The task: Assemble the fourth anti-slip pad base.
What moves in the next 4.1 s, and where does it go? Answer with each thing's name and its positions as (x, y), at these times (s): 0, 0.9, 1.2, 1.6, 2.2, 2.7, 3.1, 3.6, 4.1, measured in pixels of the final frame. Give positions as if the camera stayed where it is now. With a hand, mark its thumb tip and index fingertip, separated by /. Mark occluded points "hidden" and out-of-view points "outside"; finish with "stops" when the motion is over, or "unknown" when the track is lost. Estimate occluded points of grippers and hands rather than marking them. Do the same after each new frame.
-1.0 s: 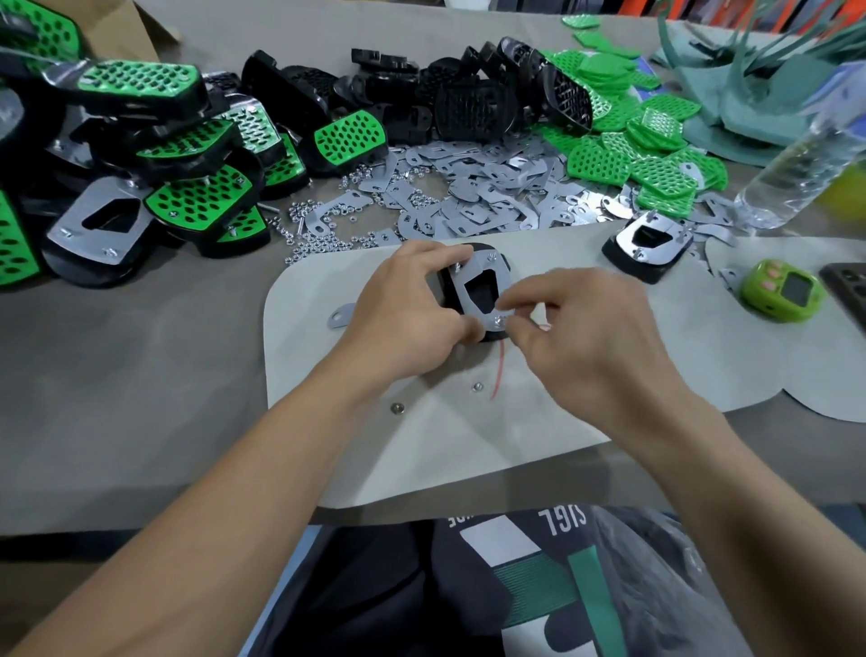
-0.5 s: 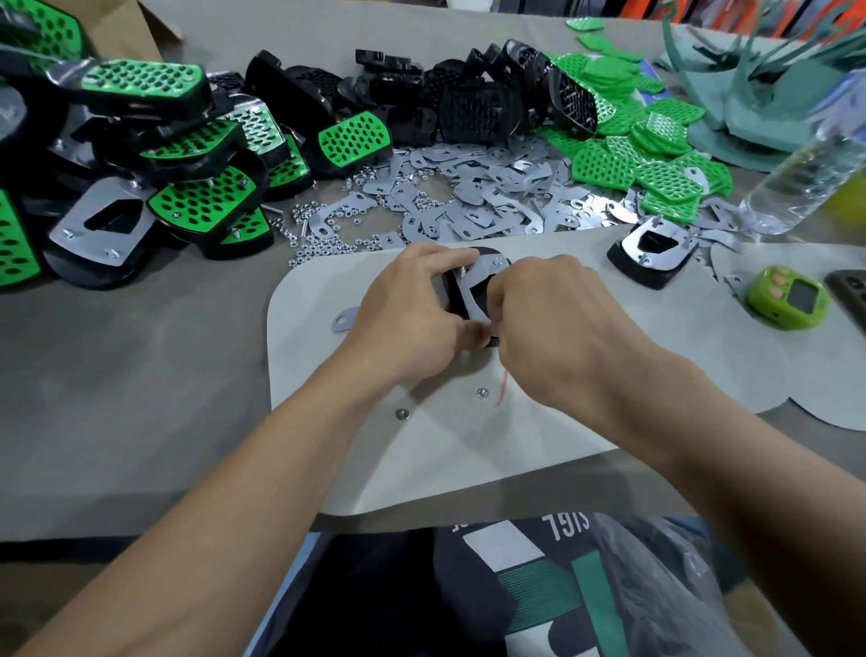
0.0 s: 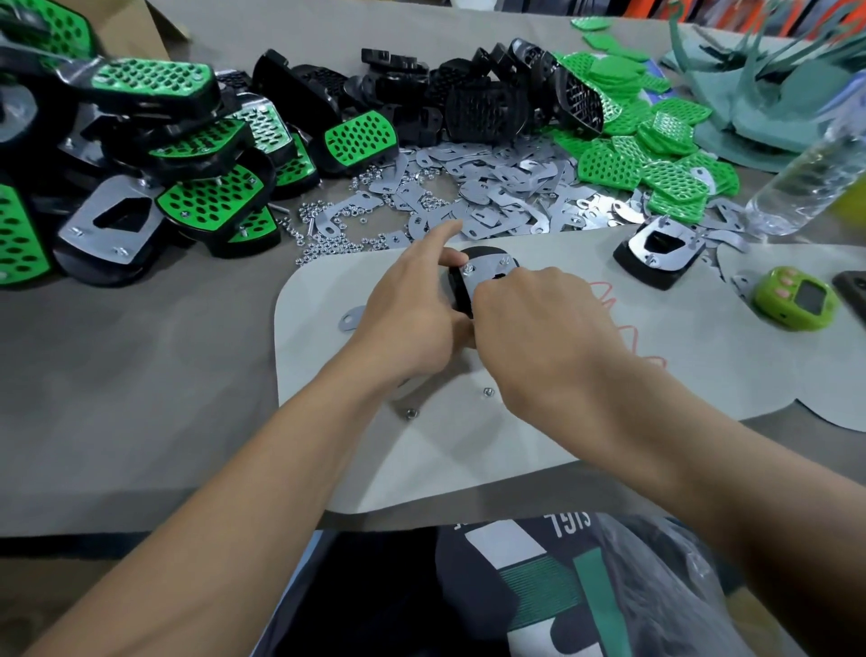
black anti-slip pad base with metal plate and green insert: (482, 282) (495, 297) (492, 298) (489, 302) (489, 303) (452, 285) (457, 290) (486, 310) (480, 279)
left hand: (474, 322)/(460, 221) (495, 338)/(469, 230) (494, 334)/(471, 233) (493, 335)/(471, 241) (491, 339)/(449, 217) (473, 328)/(457, 223) (481, 339)/(471, 245) (489, 341)/(465, 243) (489, 311)/(435, 218)
right hand: (512, 330)/(502, 319) (529, 258)/(513, 267) (522, 244)/(510, 255) (511, 262)/(500, 269) (486, 255)/(482, 267) (462, 283)/(458, 273) (463, 272)/(456, 271) (465, 254)/(484, 266) (491, 299)/(497, 258)

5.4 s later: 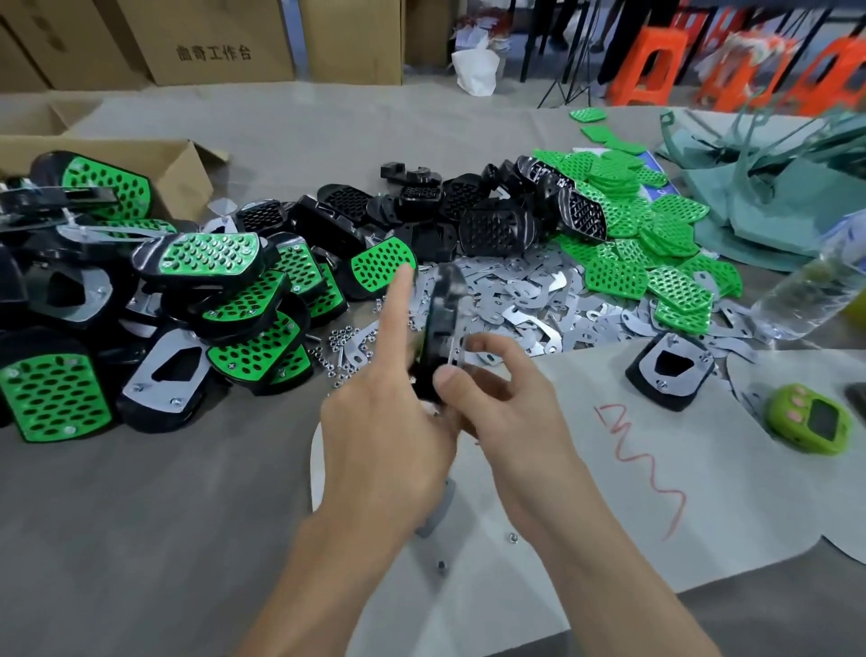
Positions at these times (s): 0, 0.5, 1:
black anti-slip pad base with metal plate and green insert: (438, 332) (441, 349) (266, 207)
left hand: (470, 398)/(416, 265) (432, 372)/(437, 326) (233, 313)/(243, 286)
right hand: (434, 384)/(447, 346) (458, 353)/(390, 363) (296, 202)/(292, 219)

